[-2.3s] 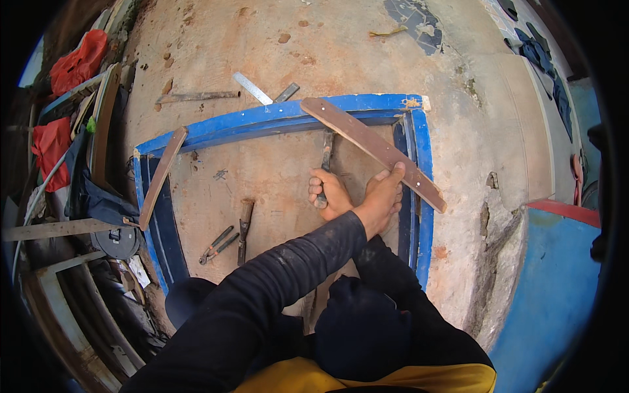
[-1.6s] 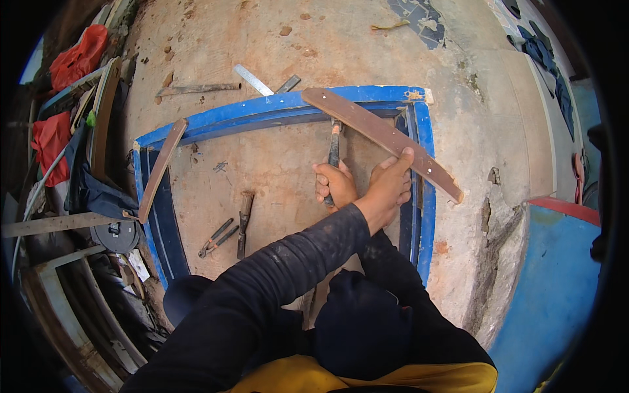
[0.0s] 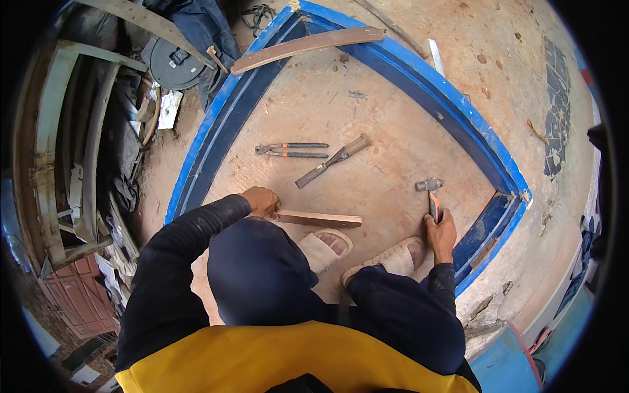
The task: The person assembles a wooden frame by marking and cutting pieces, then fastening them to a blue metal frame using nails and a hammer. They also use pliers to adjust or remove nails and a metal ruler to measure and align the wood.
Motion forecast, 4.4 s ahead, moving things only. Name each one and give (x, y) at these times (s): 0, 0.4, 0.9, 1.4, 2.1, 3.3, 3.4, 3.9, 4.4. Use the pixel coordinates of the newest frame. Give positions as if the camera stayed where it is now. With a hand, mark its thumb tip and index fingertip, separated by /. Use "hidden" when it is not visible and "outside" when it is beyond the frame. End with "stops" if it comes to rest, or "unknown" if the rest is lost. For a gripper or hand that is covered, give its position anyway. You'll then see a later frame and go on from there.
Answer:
brown wooden slat with pale underside: (310, 218) (297, 186) (290, 105) (251, 123) (311, 189) (316, 194) stops
hammer with orange and black handle: (432, 201) (437, 194) (439, 198) (439, 198) (439, 198) (434, 189) (433, 187) (443, 197) (443, 197)
pincers with orange and black handles: (290, 150) (290, 150) (290, 150) (290, 150) (290, 150) (296, 150) (293, 150) (275, 150) (285, 169)
left hand: (275, 221)/(272, 213) (270, 208)/(271, 205) (274, 126)/(289, 132) (281, 150)/(293, 128) (311, 206)/(318, 218) (287, 156)/(290, 132) (280, 161)/(283, 139) (265, 166)/(261, 153) (276, 187)/(277, 182)
right hand: (428, 217)/(438, 214) (425, 161)/(434, 152) (321, 182)/(313, 182) (346, 171)/(347, 169) (370, 196)/(372, 191) (432, 186)/(438, 179) (430, 186)/(438, 177) (380, 172)/(385, 167) (343, 154)/(347, 128)

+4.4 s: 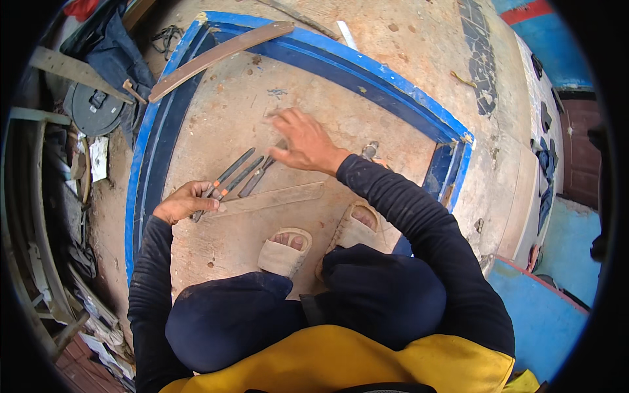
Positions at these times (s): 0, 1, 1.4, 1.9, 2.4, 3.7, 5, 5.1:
brown wooden slat with pale underside: (263, 200) (307, 158) (344, 119) (358, 138) (364, 144) (366, 149) (370, 144) (370, 144)
pincers with orange and black handles: (224, 184) (474, 136) (496, 125) (470, 102) (461, 90) (449, 94) (453, 101) (453, 105)
left hand: (220, 205)/(221, 201) (307, 164)/(322, 137) (375, 127)/(386, 102) (384, 128)/(390, 107) (389, 132)/(391, 112) (391, 138)/(393, 115) (397, 136)/(396, 109) (396, 136)/(396, 109)
right hand: (276, 153)/(274, 126) (460, 137)/(456, 140) (478, 133)/(467, 130) (466, 119)/(456, 127) (459, 102)/(457, 117) (455, 123)/(449, 130) (468, 119)/(451, 125) (465, 131)/(449, 131)

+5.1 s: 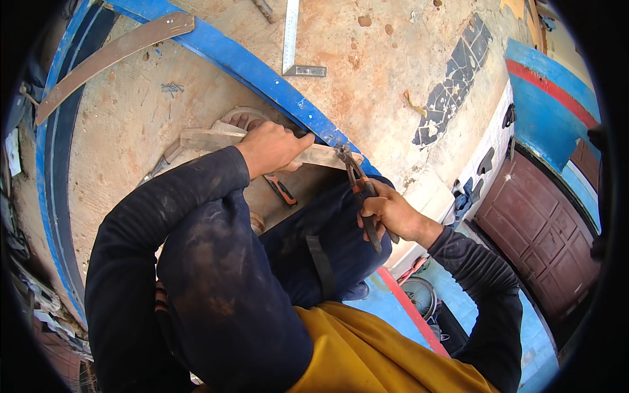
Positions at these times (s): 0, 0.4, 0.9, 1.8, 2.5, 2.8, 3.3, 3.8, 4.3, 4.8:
brown wooden slat with pale underside: (272, 147) (272, 147) (270, 144) (231, 165) (253, 150) (252, 152) (259, 151) (259, 150) stops
pincers with orange and black handles: (364, 191) (357, 195) (381, 254) (325, 155) (377, 170) (380, 165) (383, 166) (377, 171) (381, 169) (378, 164)
left hand: (295, 166)/(309, 134) (294, 167)/(307, 134) (291, 162)/(295, 136) (252, 183)/(247, 156) (283, 166)/(279, 147) (284, 165)/(279, 144) (287, 176)/(288, 151) (288, 169)/(293, 144) (288, 163)/(286, 141) (289, 165)/(293, 139)
right hand: (365, 211)/(353, 190) (359, 212)/(348, 195) (392, 282)/(374, 253) (350, 188)/(315, 147) (389, 186)/(372, 167) (385, 179)/(371, 175) (389, 184)/(381, 179) (393, 182)/(376, 168) (394, 184)/(381, 175) (392, 176)/(378, 166)

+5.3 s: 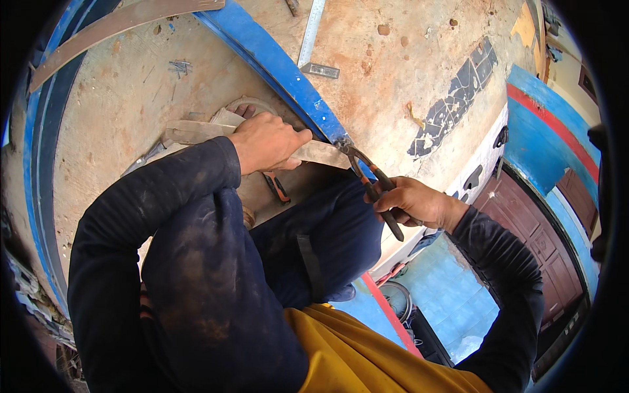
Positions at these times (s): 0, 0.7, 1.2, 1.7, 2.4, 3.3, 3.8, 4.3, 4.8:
pincers with orange and black handles: (372, 184) (362, 189) (388, 165) (356, 191) (348, 192) (330, 189) (370, 192) stops
left hand: (295, 165)/(295, 139) (286, 158)/(287, 136) (291, 162)/(288, 138) (287, 159)/(285, 133) (285, 157)/(283, 132) (286, 155)/(283, 127) (287, 154)/(284, 127) (285, 156)/(283, 131) (293, 159)/(284, 132)
right hand: (378, 206)/(369, 202) (366, 213)/(352, 204) (406, 180)/(388, 185) (354, 220)/(351, 212) (344, 219)/(340, 210) (317, 219)/(321, 202) (379, 214)/(359, 205) (390, 209)/(377, 202) (374, 218)/(365, 208)

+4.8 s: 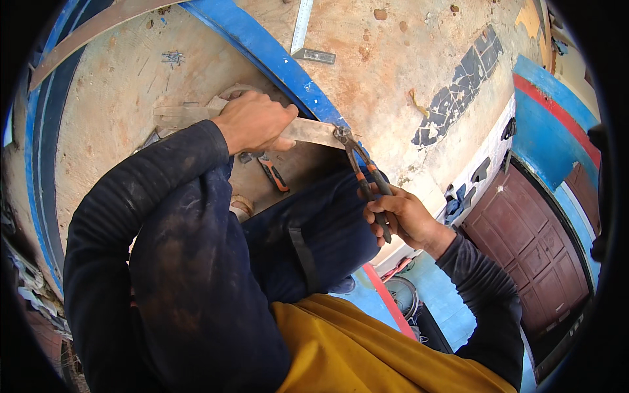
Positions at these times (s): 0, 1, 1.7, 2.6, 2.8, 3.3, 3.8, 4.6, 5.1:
brown wooden slat with pale underside: (254, 123) (162, 134) (96, 125) (83, 139) stops
brown wooden slat: (103, 20) (103, 20) (103, 20) (107, 17) (113, 19) (107, 24) (109, 21) (109, 17) (119, 13)
pincers with orange and black handles: (366, 177) (337, 195) (223, 123) (199, 158) stops
machete: outside outside outside outside outside outside outside (156, 92) (139, 52)
left hand: (287, 145)/(278, 118) (167, 149)/(158, 125) (106, 129)/(96, 116) (121, 27)/(119, 0) (127, 29)/(124, 12) (126, 26)/(124, 14) (134, 27)/(129, 8) (90, 32)/(86, 2) (96, 42)/(91, 11)
right hand: (372, 207)/(363, 196) (333, 211)/(318, 181) (231, 135)/(232, 104) outside outside outside outside (198, 121)/(204, 138) (177, 81)/(179, 103)

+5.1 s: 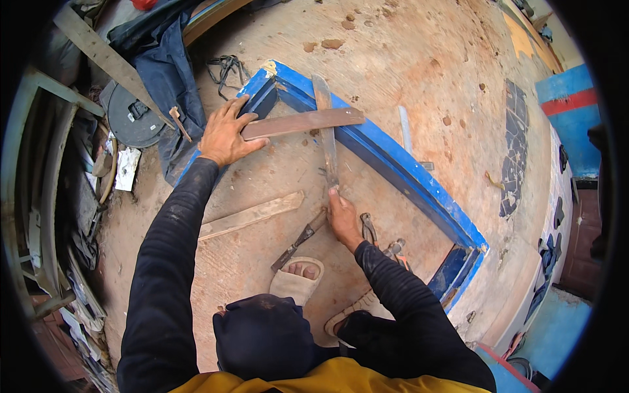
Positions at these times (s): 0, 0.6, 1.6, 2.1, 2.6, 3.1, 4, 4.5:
brown wooden slat: (290, 124) (291, 122) (291, 121) (283, 119) (274, 123) (268, 126) (279, 107) (133, 101)
machete: (329, 152) (336, 161) (339, 162) (355, 173) (343, 153) (373, 219) (366, 199) (347, 186)
left hand: (264, 142)/(253, 115) (252, 139)/(254, 109) (246, 137)/(252, 119) (246, 135)/(251, 118) (256, 139)/(261, 110) (327, 115)/(304, 120) (310, 89)/(298, 104) unknown
right hand: (331, 190)/(329, 210) (337, 193)/(334, 219) (338, 191)/(331, 216) (355, 177)/(348, 207) (351, 198)/(355, 209) (396, 271)/(402, 264) (386, 238)/(393, 237) (373, 225)/(387, 222)

